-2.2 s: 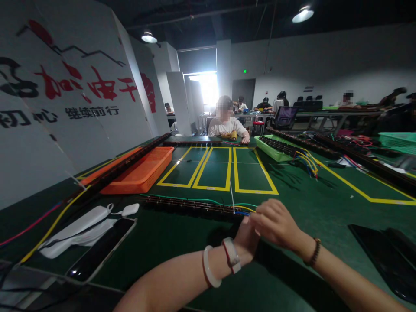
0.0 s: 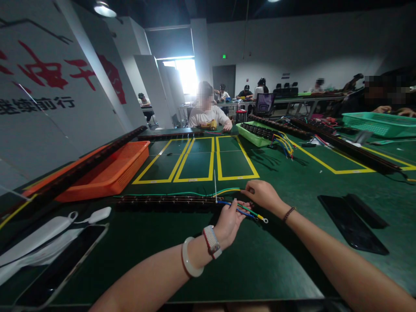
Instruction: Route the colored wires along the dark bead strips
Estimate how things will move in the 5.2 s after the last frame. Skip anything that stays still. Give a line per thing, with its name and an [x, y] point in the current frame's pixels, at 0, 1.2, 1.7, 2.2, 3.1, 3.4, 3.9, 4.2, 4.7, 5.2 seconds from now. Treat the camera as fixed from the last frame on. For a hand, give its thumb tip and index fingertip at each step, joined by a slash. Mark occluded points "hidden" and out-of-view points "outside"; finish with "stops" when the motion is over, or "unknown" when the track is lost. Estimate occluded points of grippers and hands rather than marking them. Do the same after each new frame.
bunch of colored wires: [238, 205] [236, 201] [236, 200] [235, 199] [237, 198] [232, 196] [232, 197] [227, 197] stops
left hand: [237, 198]/[242, 203] [238, 198]/[246, 201] [235, 196]/[244, 204] [235, 195]/[246, 198] [245, 202]/[251, 212] [246, 204]/[251, 212] [242, 201]/[250, 207] [237, 200]/[243, 201] [235, 196]/[242, 198] [236, 198]/[238, 201]
right hand: [242, 191]/[248, 193] [247, 197]/[255, 200] [245, 197]/[257, 200] [247, 213]/[248, 213] [245, 190]/[247, 188] [238, 201]/[235, 189] [238, 199]/[243, 203] [243, 198]/[243, 204] [241, 198]/[239, 201] [236, 209]/[238, 206]

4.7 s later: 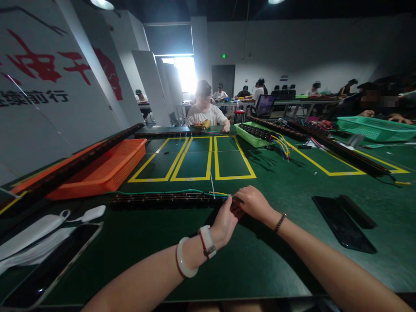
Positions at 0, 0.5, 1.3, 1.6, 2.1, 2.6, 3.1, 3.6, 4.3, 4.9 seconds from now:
bunch of colored wires: [224, 198] [223, 200] [224, 200] [236, 205] [235, 204] [235, 203] [236, 205] [231, 201] stops
right hand: [238, 198]/[236, 201] [233, 209]/[235, 206] [239, 204]/[241, 204] [239, 193]/[240, 196] [234, 190]/[236, 194] [242, 196]/[235, 195] [240, 198]/[243, 198] [244, 211]/[245, 208] [244, 193]/[244, 195] [244, 199]/[244, 204]

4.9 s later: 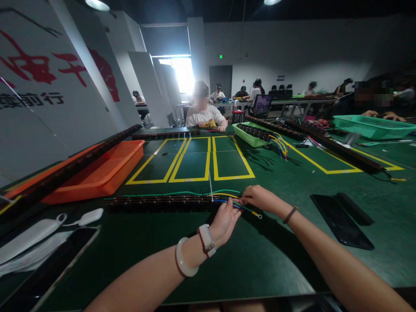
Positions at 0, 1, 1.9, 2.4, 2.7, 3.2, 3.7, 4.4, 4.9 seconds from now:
bunch of colored wires: [233, 201] [232, 201] [230, 199] [230, 198] [230, 200] [230, 198] [232, 199] [226, 198] [221, 198]
left hand: [233, 198]/[238, 198] [236, 199]/[242, 207] [233, 197]/[243, 205] [243, 200]/[254, 214] [254, 209]/[259, 226] [252, 209]/[258, 223] [252, 208]/[257, 222] [242, 202]/[248, 205] [230, 195]/[235, 198]
right hand: [243, 198]/[242, 204] [246, 201]/[253, 204] [245, 213]/[245, 207] [248, 205]/[240, 202] [245, 207]/[237, 208] [247, 210]/[245, 216] [240, 188]/[236, 184] [236, 200]/[237, 204] [235, 201]/[232, 201]

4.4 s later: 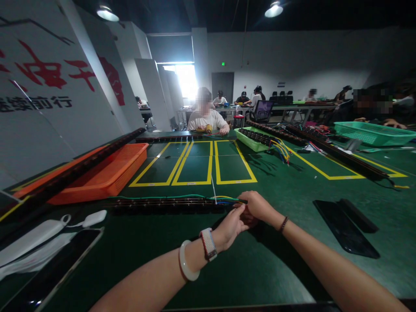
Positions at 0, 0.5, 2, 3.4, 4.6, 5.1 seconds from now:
bunch of colored wires: [229, 202] [224, 202] [237, 209] [234, 203] stops
left hand: [245, 206]/[251, 209] [234, 199]/[239, 202] [235, 201]/[241, 203] [232, 195]/[244, 201] [235, 199]/[243, 203] [236, 198]/[245, 203]
right hand: [239, 204]/[240, 208] [238, 205]/[235, 205] [227, 189]/[230, 191] [244, 206]/[245, 208] [248, 210]/[253, 209] [250, 203]/[253, 204]

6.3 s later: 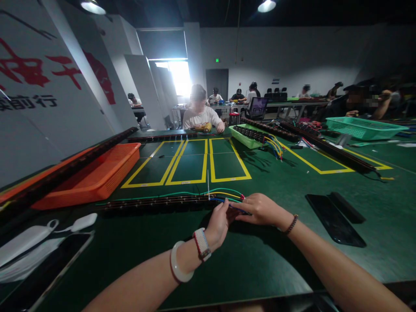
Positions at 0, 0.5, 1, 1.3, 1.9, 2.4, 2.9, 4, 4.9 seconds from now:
bunch of colored wires: [227, 199] [224, 198] [226, 199] [225, 199] [225, 197] [221, 200] [217, 199] [218, 200] [229, 206]
left hand: [228, 197]/[235, 203] [244, 204]/[252, 225] [246, 206]/[253, 227] [245, 206]/[253, 227] [246, 207]/[252, 225] [237, 199]/[247, 207] [227, 197]/[235, 200] [228, 198]/[231, 198] [226, 198]/[234, 200]
right hand: [238, 219]/[230, 206] [240, 203]/[233, 203] [242, 208]/[235, 213] [240, 206]/[233, 206] [226, 200]/[225, 194] [225, 202]/[234, 204] [229, 202]/[231, 205] [234, 213]/[233, 205] [232, 193]/[233, 194]

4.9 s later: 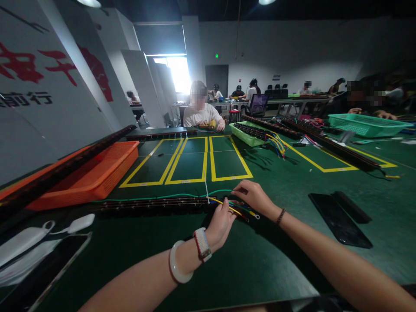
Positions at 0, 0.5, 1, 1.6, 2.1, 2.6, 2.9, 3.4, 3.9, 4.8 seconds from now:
bunch of colored wires: [231, 206] [231, 206] [230, 206] [226, 201] [231, 203] [230, 203] [229, 202] [229, 201] [230, 200] [224, 197]
right hand: [233, 192]/[235, 194] [230, 190]/[233, 194] [235, 195]/[235, 193] [236, 202]/[238, 204] [237, 198]/[238, 203] [236, 195]/[244, 203] [242, 212]/[248, 212] [242, 195]/[249, 199] [242, 203]/[249, 207] [236, 208]/[228, 203]

